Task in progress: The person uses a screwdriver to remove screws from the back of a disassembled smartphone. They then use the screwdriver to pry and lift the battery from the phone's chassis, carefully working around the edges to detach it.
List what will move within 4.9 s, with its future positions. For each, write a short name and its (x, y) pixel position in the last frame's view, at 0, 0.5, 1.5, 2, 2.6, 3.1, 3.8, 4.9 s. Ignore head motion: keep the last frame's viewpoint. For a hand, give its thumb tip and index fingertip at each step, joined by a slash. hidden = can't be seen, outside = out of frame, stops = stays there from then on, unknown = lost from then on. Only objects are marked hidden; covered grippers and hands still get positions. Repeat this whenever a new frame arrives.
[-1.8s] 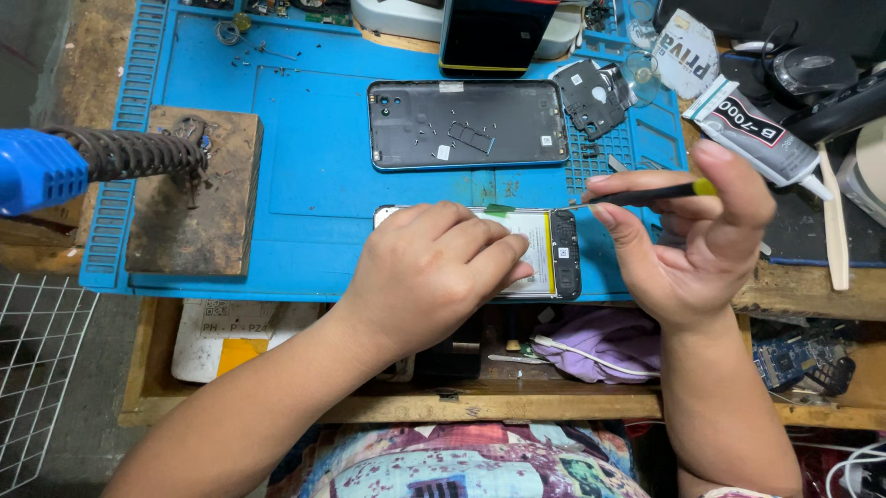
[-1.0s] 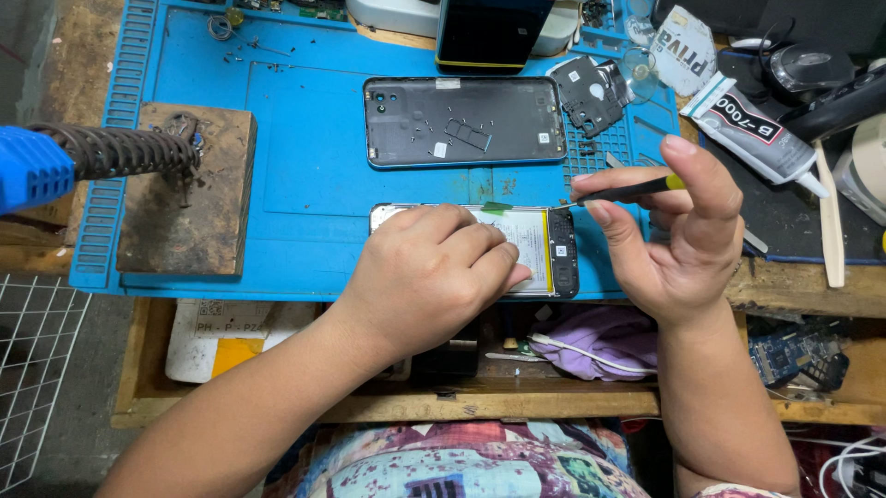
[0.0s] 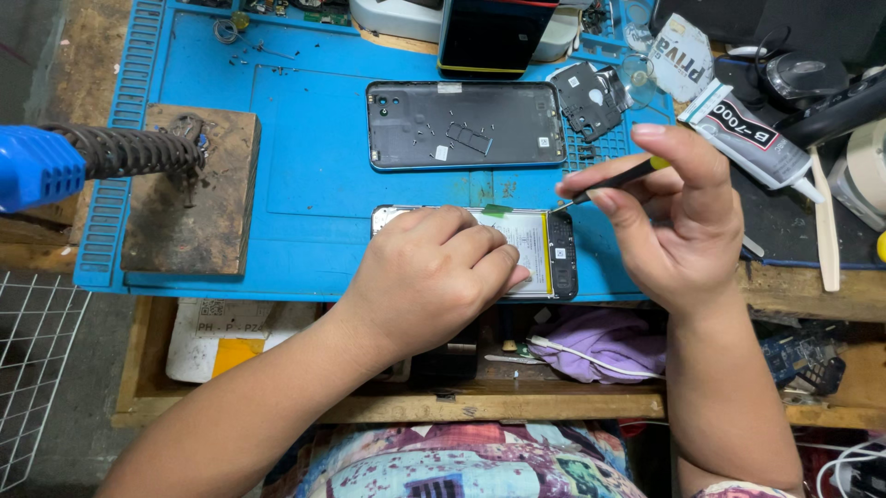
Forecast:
black precision screwdriver with yellow cap: (612, 183) (612, 184) (607, 188) (607, 187) (611, 184) (618, 188) (575, 69) (675, 222)
left hand: (517, 283)/(490, 267) (518, 282)/(490, 270) (502, 241)/(488, 223) (401, 139)/(397, 115) (474, 218)/(467, 198) (491, 301)/(507, 234) (497, 330)/(486, 269) (512, 312)/(519, 246)
right hand: (595, 194)/(642, 139) (597, 195)/(640, 132) (599, 211)/(642, 143) (577, 220)/(647, 142) (583, 191)/(648, 147) (576, 197)/(655, 151) (547, 97)/(609, 23) (660, 226)/(728, 186)

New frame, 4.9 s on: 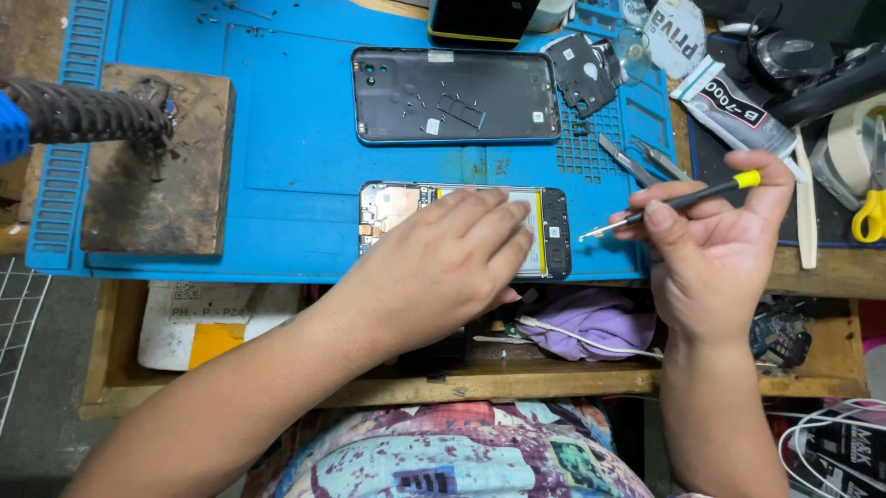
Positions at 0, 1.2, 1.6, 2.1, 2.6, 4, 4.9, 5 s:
black precision screwdriver with yellow cap: (671, 205) (652, 210) (646, 210) (654, 213) (659, 215) (646, 219) (623, 228) (628, 222)
left hand: (508, 297)/(516, 229) (531, 285)/(555, 243) (528, 284)/(557, 244) (530, 281)/(561, 241) (528, 285)/(561, 243) (529, 284)/(552, 243) stops
right hand: (657, 209)/(725, 168) (636, 216)/(703, 173) (634, 218)/(698, 168) (639, 220)/(707, 172) (634, 226)/(712, 174) (617, 233)/(683, 178) (617, 240)/(639, 194) (603, 225)/(655, 184)

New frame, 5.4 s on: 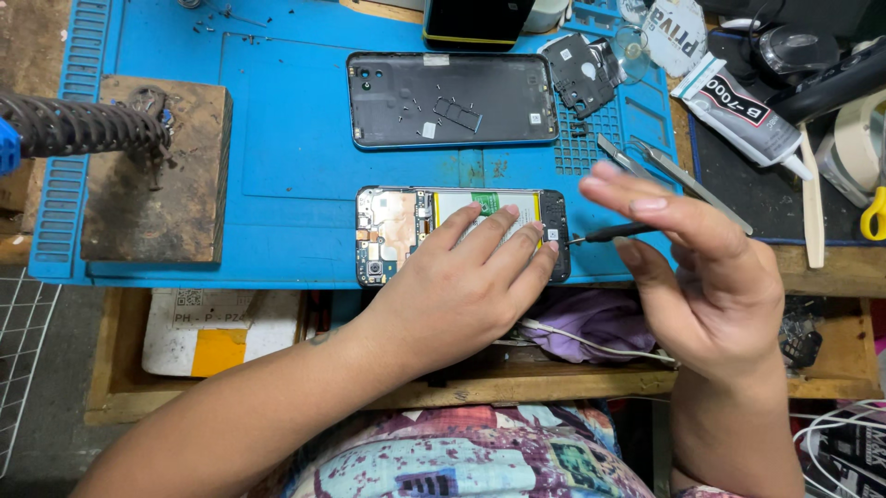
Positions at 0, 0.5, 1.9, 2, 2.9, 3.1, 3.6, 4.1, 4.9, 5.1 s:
black precision screwdriver with yellow cap: (619, 231) (622, 229) (555, 53) (556, 52) (667, 206) (665, 207) (667, 203) (668, 202) (642, 206) (651, 200)
right hand: (623, 246)/(644, 202) (596, 261)/(648, 192) (527, 71)/(587, 7) (526, 70)/(588, 4) (664, 206)/(734, 161) (659, 208)/(727, 160) (651, 205)/(722, 159) (650, 202)/(723, 156) (605, 217)/(673, 149) (607, 214)/(688, 146)

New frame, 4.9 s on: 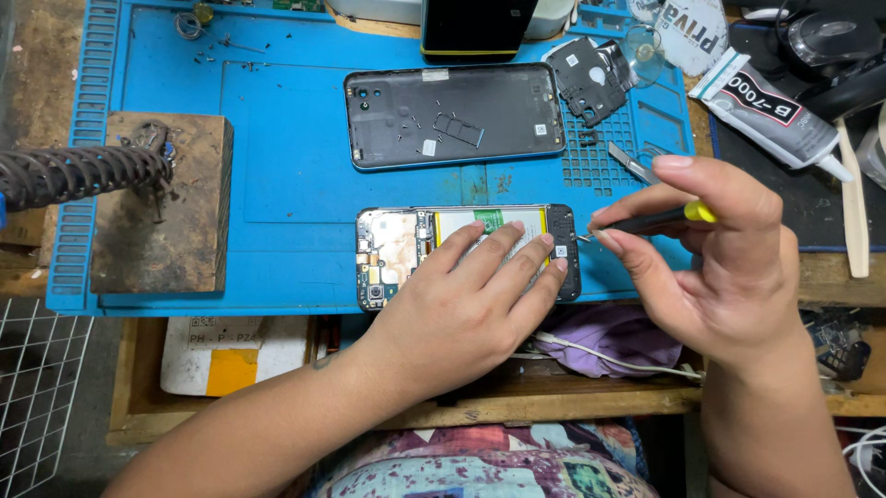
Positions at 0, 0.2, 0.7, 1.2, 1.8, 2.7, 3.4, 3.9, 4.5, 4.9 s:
right hand: (609, 233)/(675, 163) (610, 230)/(691, 160) (594, 232)/(700, 172) (597, 236)/(705, 182) (614, 236)/(704, 179) (599, 252)/(674, 186) (625, 250)/(670, 194) (631, 247)/(686, 180) (614, 246)/(688, 166) (586, 237)/(690, 173)

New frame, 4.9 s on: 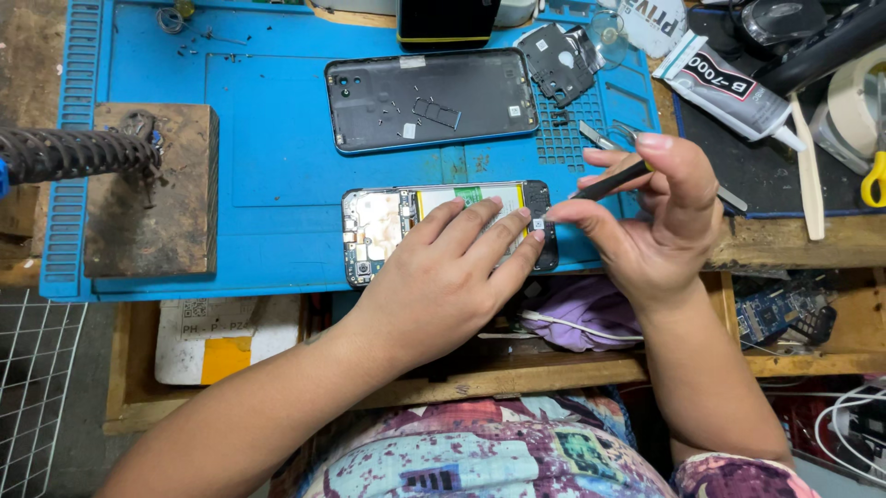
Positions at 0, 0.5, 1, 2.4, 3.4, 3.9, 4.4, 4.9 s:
black precision screwdriver with yellow cap: (609, 183) (606, 194) (624, 84) (645, 171) (659, 211) (641, 236) stops
left hand: (508, 277)/(531, 232) (509, 282)/(528, 240) (507, 287)/(526, 242) (500, 277)/(502, 244) (502, 273)/(504, 236) (504, 287)/(511, 257) stops
right hand: (561, 210)/(648, 140) (581, 209)/(643, 161) (579, 130)/(686, 19) (633, 172)/(695, 141) (643, 214)/(712, 184) (625, 244)/(697, 215) stops

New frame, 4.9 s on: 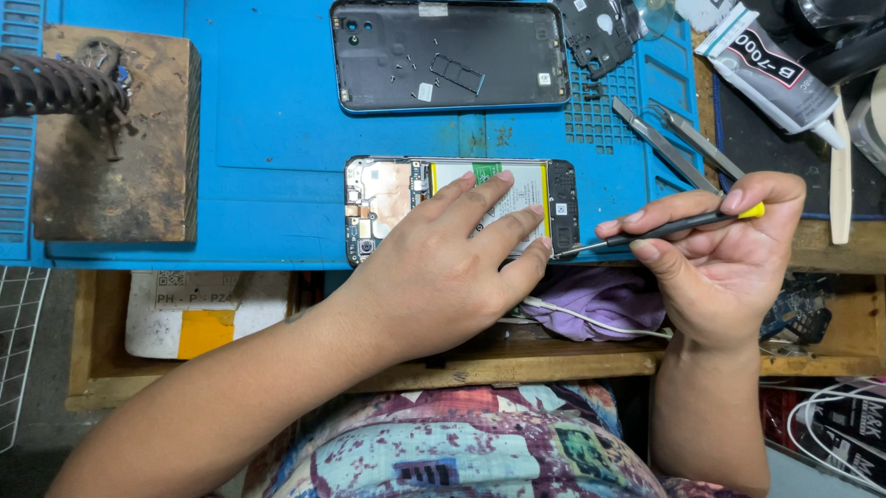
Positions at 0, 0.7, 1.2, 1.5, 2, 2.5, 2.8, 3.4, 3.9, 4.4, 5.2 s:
black precision screwdriver with yellow cap: (662, 231) (664, 232) (664, 231) (663, 230) (665, 229) (665, 230) (673, 239) (638, 256) (627, 259) (629, 252) (599, 260)
left hand: (520, 277)/(531, 244) (520, 276)/(529, 244) (525, 289)/(538, 257) (530, 286)/(544, 256) (533, 286)/(540, 258) stops
right hand: (650, 236)/(727, 213) (651, 238)/(729, 214) (650, 235)/(727, 212) (645, 233)/(725, 210) (651, 236)/(729, 213) (650, 236)/(729, 211) (640, 250)/(736, 215) (598, 260)/(682, 231) (591, 278)/(663, 233) (590, 276)/(660, 217) (628, 274)/(636, 241)

